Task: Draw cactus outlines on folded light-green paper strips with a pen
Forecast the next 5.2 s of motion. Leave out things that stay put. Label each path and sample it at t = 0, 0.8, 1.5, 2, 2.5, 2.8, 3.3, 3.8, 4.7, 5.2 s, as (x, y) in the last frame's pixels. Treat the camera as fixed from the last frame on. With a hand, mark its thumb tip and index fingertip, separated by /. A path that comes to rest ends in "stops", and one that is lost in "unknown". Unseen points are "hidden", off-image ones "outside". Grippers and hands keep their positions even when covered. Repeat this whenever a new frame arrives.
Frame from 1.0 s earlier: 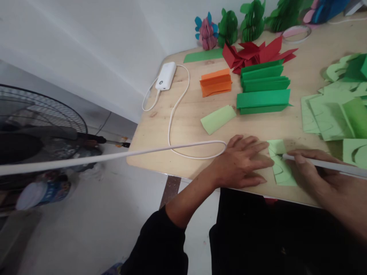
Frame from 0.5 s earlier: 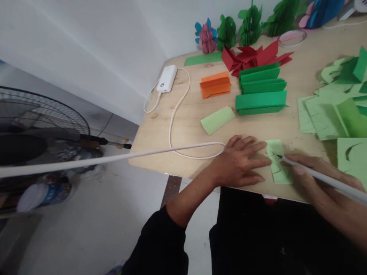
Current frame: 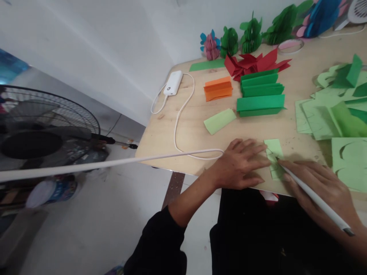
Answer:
white pen: (314, 196) (315, 196) (318, 174) (313, 173) (314, 175) (315, 176) (315, 176) (317, 178) (323, 183) (323, 184)
left hand: (264, 182)/(269, 164) (262, 196)/(271, 176) (260, 195)/(271, 176) stops
right hand: (287, 176)/(279, 164) (287, 176)/(278, 164) (293, 169)/(283, 163) (284, 168)/(276, 163) (284, 169)/(275, 163) (283, 169)/(275, 163) (284, 169)/(277, 164) (289, 172)/(280, 165) (295, 175)/(285, 169) (296, 175)/(286, 169)

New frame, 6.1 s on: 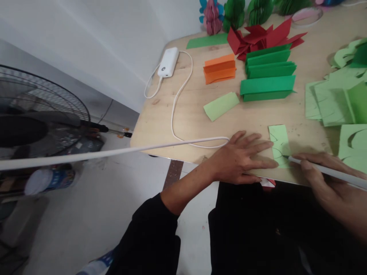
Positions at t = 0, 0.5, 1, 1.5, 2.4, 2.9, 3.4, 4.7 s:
white pen: (330, 172) (329, 172) (327, 173) (322, 175) (326, 174) (331, 171) (340, 171) (310, 177)
folded light-green paper strip with outline: (280, 146) (280, 146) (280, 145) (280, 145) (280, 145) (280, 146) (281, 146) (283, 153)
right hand: (302, 164)/(292, 159) (303, 163)/(293, 160) (300, 165)/(290, 161) (294, 166)/(285, 163) (296, 165)/(287, 162) (302, 162)/(293, 160) (309, 160)/(297, 152) (296, 162)/(291, 146)

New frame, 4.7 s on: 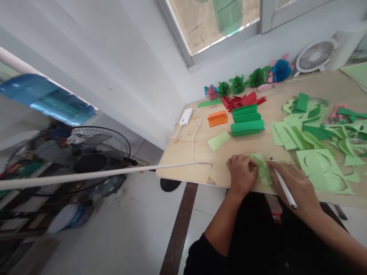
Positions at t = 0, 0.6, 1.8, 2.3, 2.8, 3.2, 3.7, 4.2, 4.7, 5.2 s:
white pen: (284, 186) (303, 185) (366, 193) (357, 204) (354, 137) (340, 143) (336, 134) (347, 141) (358, 149) (340, 135)
folded light-green paper strip with outline: (262, 169) (262, 170) (266, 165) (267, 157) (269, 148) (280, 134) (291, 125) hidden hidden hidden
wavy light-green paper template: (257, 167) (253, 164) (242, 159) stops
light-green sheet with cut-out holes: (322, 170) (322, 170) (336, 175) (334, 174) (361, 171) (357, 174) (358, 170) (365, 173) stops
pile of green paper scraps: (318, 130) (318, 130) (318, 130) (318, 130) (318, 130) (310, 133) (315, 130) (318, 130) (322, 125) (318, 122)
left hand: (256, 167)/(256, 168) (245, 165)/(247, 166) (274, 185)/(272, 170) (272, 174)/(273, 171) (256, 154)/(261, 151) (277, 143)/(281, 144) (293, 139)/(296, 140) (293, 132)/(299, 126) (333, 168)/(330, 138) (328, 138)/(318, 122)
right hand: (272, 175)/(265, 163) (277, 172)/(270, 165) (333, 182)/(316, 170) (347, 198)/(335, 179) (359, 129)/(352, 117) (334, 137)/(330, 126) (335, 132)/(324, 121) unknown

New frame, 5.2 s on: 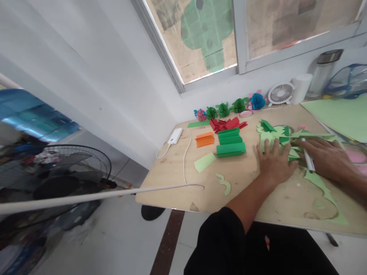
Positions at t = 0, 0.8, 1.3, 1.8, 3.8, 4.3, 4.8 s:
white pen: (308, 157) (327, 174) (348, 179) hidden hidden hidden (303, 197)
folded light-green paper strip: (205, 162) (205, 162) (205, 162) (205, 162) (207, 160) (209, 160) (250, 189)
light-green sheet with cut-out holes: (326, 195) (332, 203) hidden hidden hidden hidden hidden
pile of green paper scraps: (290, 145) (291, 148) (293, 148) (291, 146) (278, 146) stops
left hand: (298, 160)/(289, 145) (321, 196)/(317, 199) unknown
right hand: (300, 155)/(294, 145) (311, 165)/(307, 152) (330, 169)/(320, 156) unknown

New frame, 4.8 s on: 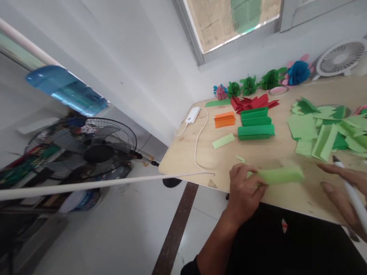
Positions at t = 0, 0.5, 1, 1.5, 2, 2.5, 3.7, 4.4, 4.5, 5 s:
white pen: (353, 195) (333, 218) (318, 216) (317, 208) (303, 193) (307, 206) (299, 197) (297, 203) stops
wavy light-green paper template: (241, 159) (241, 159) (241, 159) (243, 162) (245, 167) (248, 168) (270, 175) (271, 176) stops
folded light-green paper strip: (279, 176) (285, 191) (278, 185) (281, 179) (282, 173) (281, 178) (275, 174) stops
left hand: (266, 184)/(265, 186) (274, 192)/(275, 194) (271, 185)/(266, 178) (249, 176)/(251, 168) (246, 179)/(247, 176) (248, 181)/(250, 180) (268, 182)/(268, 176) (273, 183)/(273, 177) stops
right hand: (325, 188)/(320, 166) (305, 199)/(298, 187) (290, 189)/(290, 184) (290, 184)/(294, 181) (288, 179)/(290, 171) (293, 193)/(290, 180) (282, 178)/(283, 174) (285, 190)/(280, 179) (285, 190)/(279, 179) (285, 191)/(278, 177)

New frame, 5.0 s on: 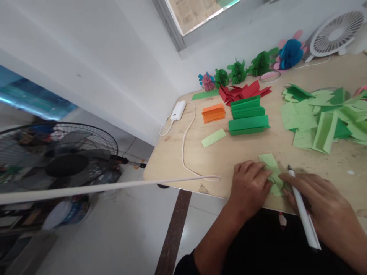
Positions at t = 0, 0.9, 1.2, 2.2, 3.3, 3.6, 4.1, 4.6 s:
white pen: (303, 209) (292, 198) (286, 191) (284, 187) (289, 195) (291, 197) (290, 199) (291, 200)
right hand: (286, 193)/(277, 177) (280, 187)/(273, 175) (280, 182)/(270, 171) (282, 177)/(270, 166) (286, 185)/(269, 168) (286, 186)/(271, 171) (284, 185)/(272, 173) (285, 188)/(272, 173)

